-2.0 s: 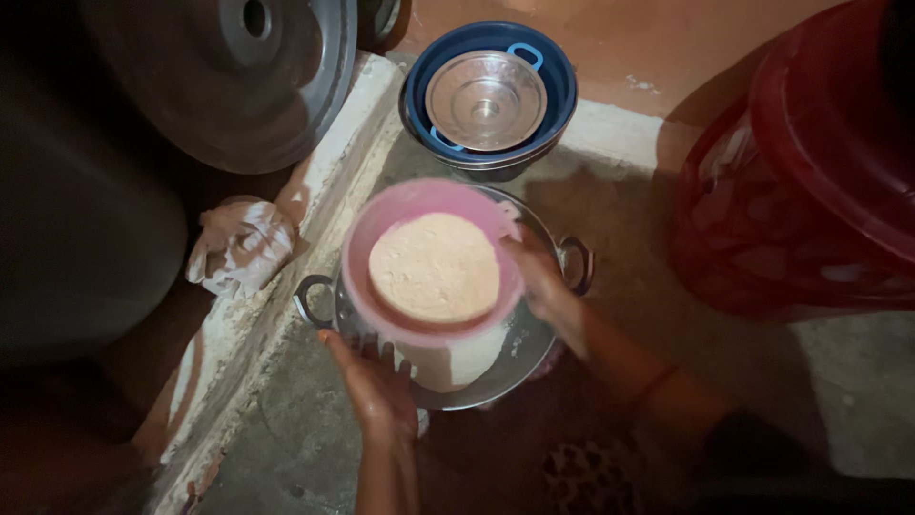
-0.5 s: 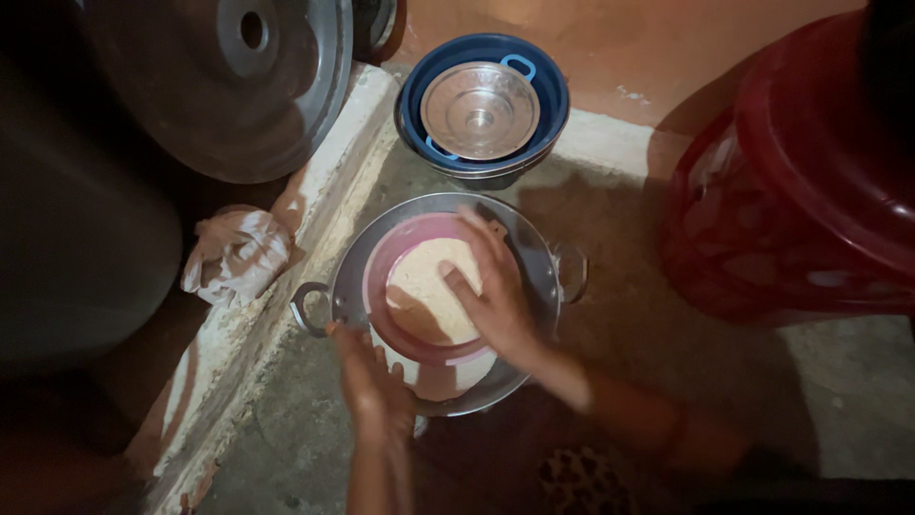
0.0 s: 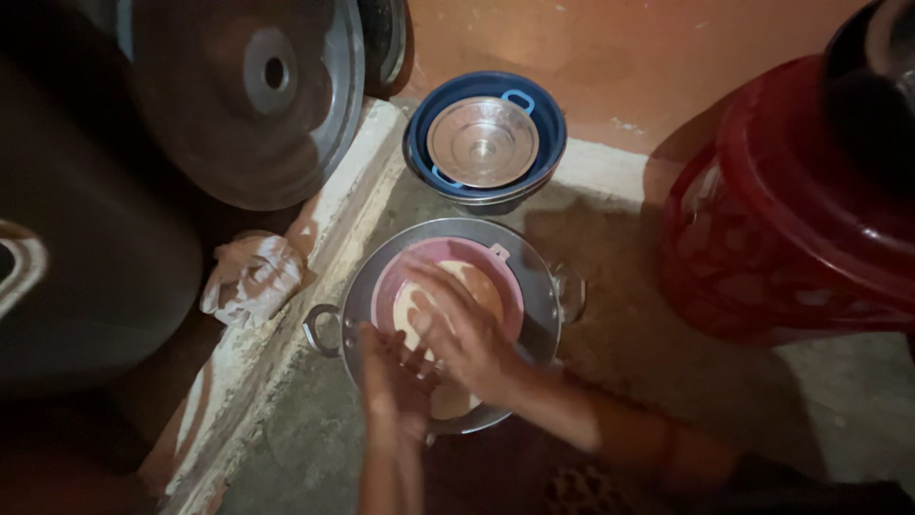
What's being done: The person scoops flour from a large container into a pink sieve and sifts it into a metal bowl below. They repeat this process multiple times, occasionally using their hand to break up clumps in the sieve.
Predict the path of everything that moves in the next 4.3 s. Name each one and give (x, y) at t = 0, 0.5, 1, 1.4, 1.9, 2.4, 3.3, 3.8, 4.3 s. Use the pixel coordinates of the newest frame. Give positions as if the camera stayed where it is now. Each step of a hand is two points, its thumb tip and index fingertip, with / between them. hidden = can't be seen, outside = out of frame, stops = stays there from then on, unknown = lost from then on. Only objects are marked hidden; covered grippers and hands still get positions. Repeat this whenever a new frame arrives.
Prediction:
large grey flour bin: (79, 250) (79, 250) outside outside (15, 246) outside (22, 233) stops
left hand: (365, 327)/(390, 332) (292, 279)/(311, 272) outside outside outside outside outside outside outside
right hand: (440, 325)/(427, 285) (417, 288)/(397, 272) outside (13, 297)/(27, 296) (109, 275)/(81, 265) (214, 294)/(212, 282) (130, 288)/(104, 290) (106, 223)/(109, 214) (96, 282)/(53, 261)

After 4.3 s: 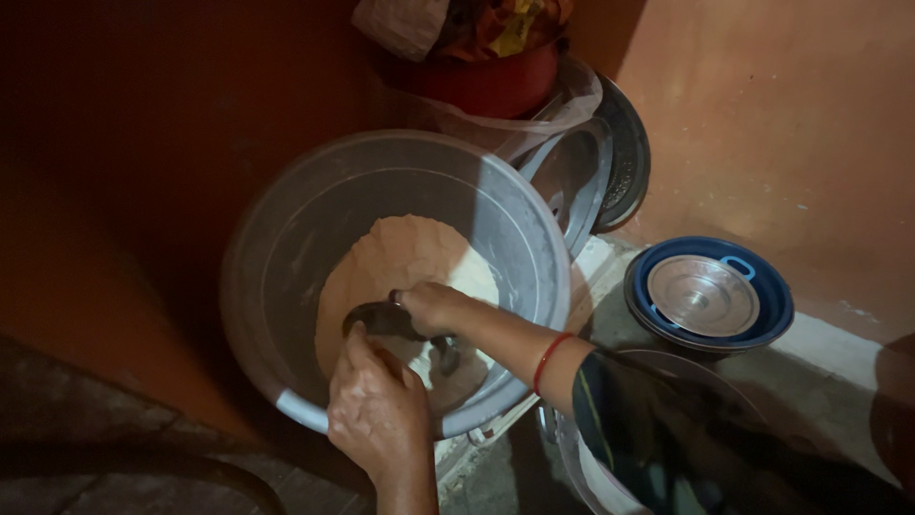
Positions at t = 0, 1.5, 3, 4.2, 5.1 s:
large grey flour bin: (396, 288) (382, 286) (366, 286) (372, 291) (389, 293)
small steel bowl: (389, 329) (543, 279) (707, 446) (556, 293) (404, 366)
left hand: (390, 366)/(354, 332) (377, 330)/(368, 347) (370, 330)/(364, 360) (367, 335)/(338, 343) (369, 342)/(345, 339)
right hand: (423, 328)/(395, 308) (538, 266)/(521, 251) (699, 411)/(670, 371) (527, 258)/(518, 214) (386, 342)/(376, 335)

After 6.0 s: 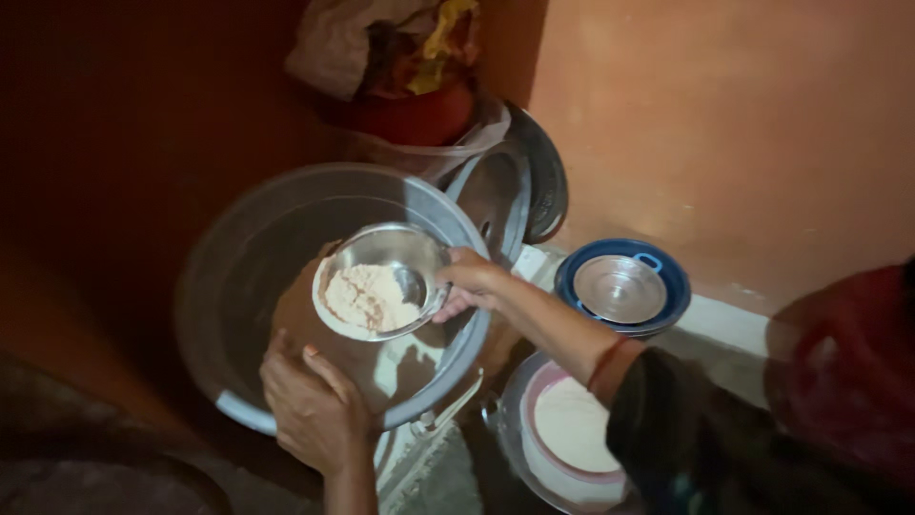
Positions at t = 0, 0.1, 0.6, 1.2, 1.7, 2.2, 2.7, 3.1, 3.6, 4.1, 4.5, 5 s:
small steel bowl: (383, 282) (412, 272) (599, 298) (600, 382) (596, 365) (521, 251) (415, 321) (399, 323) stops
left hand: (309, 350)/(282, 335) (310, 347)/(284, 334) (308, 341)/(288, 340) (307, 342)/(292, 346) (307, 342)/(290, 340) (311, 343)/(293, 344) (318, 347)/(300, 352) (318, 349)/(299, 345) (323, 356)/(297, 345) (320, 366)/(278, 339) (320, 368)/(287, 350) (322, 362)/(291, 345)
right hand: (434, 280)/(430, 259) (461, 270)/(450, 255) (640, 291)/(611, 273) (610, 367)/(590, 339) (603, 346)/(609, 340) (573, 239)/(557, 203) (428, 297)/(406, 283) (386, 344)/(385, 336) (369, 372)/(366, 362) (380, 388)/(373, 377) (365, 380)/(368, 364) (530, 359)/(514, 357)

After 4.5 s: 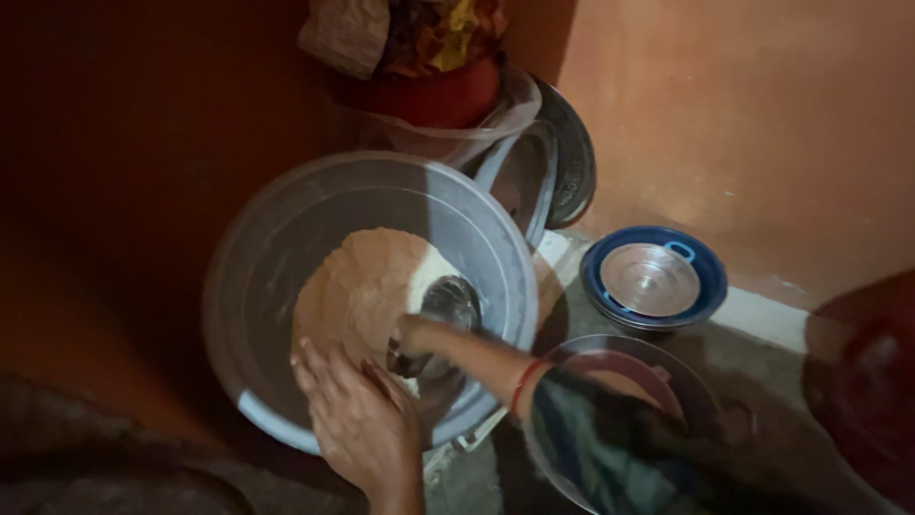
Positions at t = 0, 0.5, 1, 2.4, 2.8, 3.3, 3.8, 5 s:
large grey flour bin: (370, 303) (344, 295) (340, 297) (382, 301) (346, 279) (316, 266) (303, 271) (303, 271)
left hand: (367, 365)/(332, 346) (367, 359)/(336, 341) (363, 362)/(331, 348) (367, 361)/(329, 336) (376, 340)/(340, 322) (391, 318)/(346, 312) (384, 311)/(290, 323) (573, 396)/(556, 389)
right hand: (396, 370)/(398, 355) (577, 354)/(557, 351) (557, 324)/(546, 316) (395, 371)/(389, 365) (426, 295)/(413, 290) (571, 305)/(556, 300) (615, 383)/(604, 376) (616, 390)/(617, 378)

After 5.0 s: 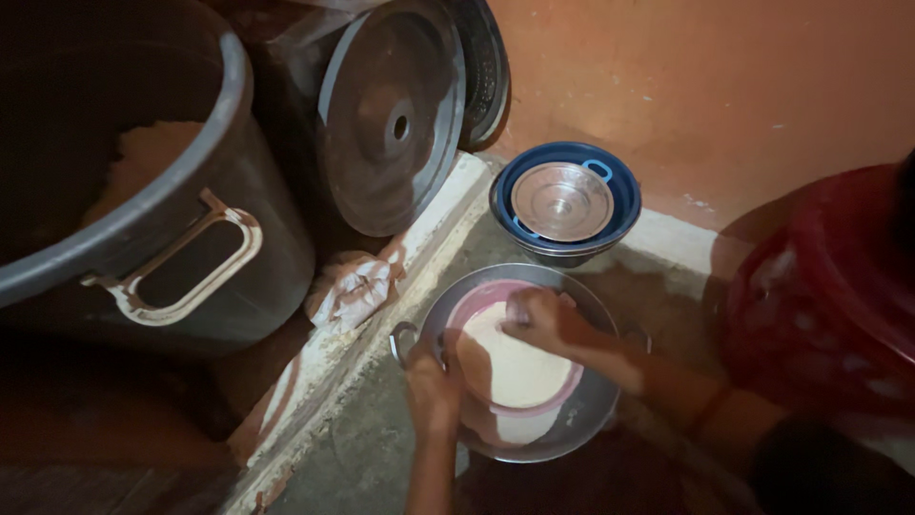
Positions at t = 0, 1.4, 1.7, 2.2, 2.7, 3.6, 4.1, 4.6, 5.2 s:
pink plastic sieve: (513, 349) (506, 330) (502, 328) (499, 330) (504, 325) (498, 340) (510, 320) stops
left hand: (450, 339)/(437, 332) (454, 356)/(447, 357) (404, 353)/(416, 357) (408, 353)/(423, 356) (410, 352)/(420, 358) (439, 360)/(436, 370) (430, 347)/(444, 362) (402, 358)/(422, 359) (401, 352)/(421, 356)
right hand: (511, 332)/(513, 319) (561, 302)/(553, 308) (557, 301)/(547, 305) (550, 302)/(539, 306) (557, 301)/(538, 287) (548, 301)/(538, 296) (565, 297)/(550, 294) (556, 291)/(539, 297) (551, 295)/(536, 301)

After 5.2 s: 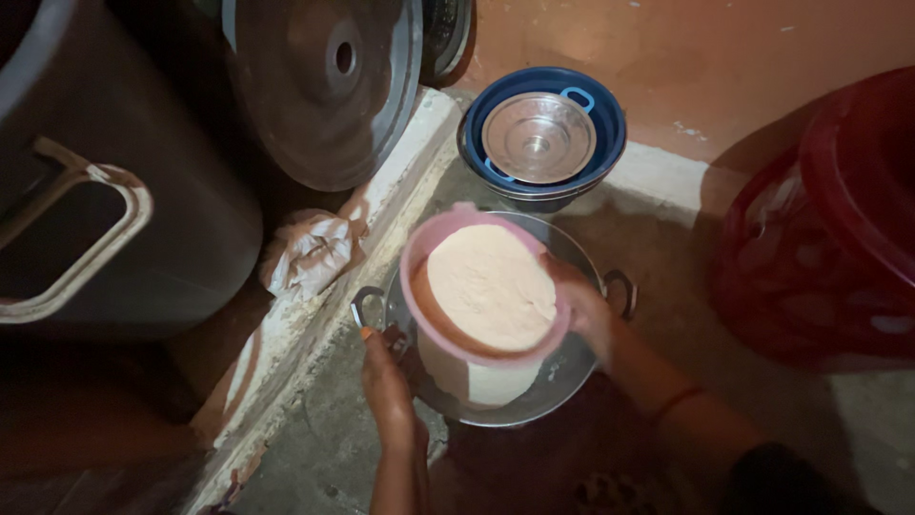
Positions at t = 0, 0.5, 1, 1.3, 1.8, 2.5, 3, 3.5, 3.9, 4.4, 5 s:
pink plastic sieve: (485, 288) (487, 290) (486, 293) (482, 311) (495, 285) (486, 274) (488, 284) (490, 283) (482, 304) (489, 266) (486, 280)
left hand: (363, 332)/(391, 333) (364, 331)/(396, 330) (380, 323)/(408, 331) (421, 332)/(417, 338) (407, 329)/(406, 329) (373, 337)/(399, 334) (372, 336)/(400, 331) (373, 327)/(398, 328) (434, 329)/(435, 329) (420, 329)/(420, 333) (391, 343)/(413, 335)
right hand: (537, 256)/(521, 263) (542, 249)/(522, 254) (539, 255)/(518, 258) (537, 258)/(522, 251) (553, 254)/(539, 256) (542, 253)/(524, 259) (543, 251)/(528, 258) (540, 249)/(525, 259) (530, 237)/(512, 252) (559, 261)/(552, 262) (547, 256)/(527, 260)

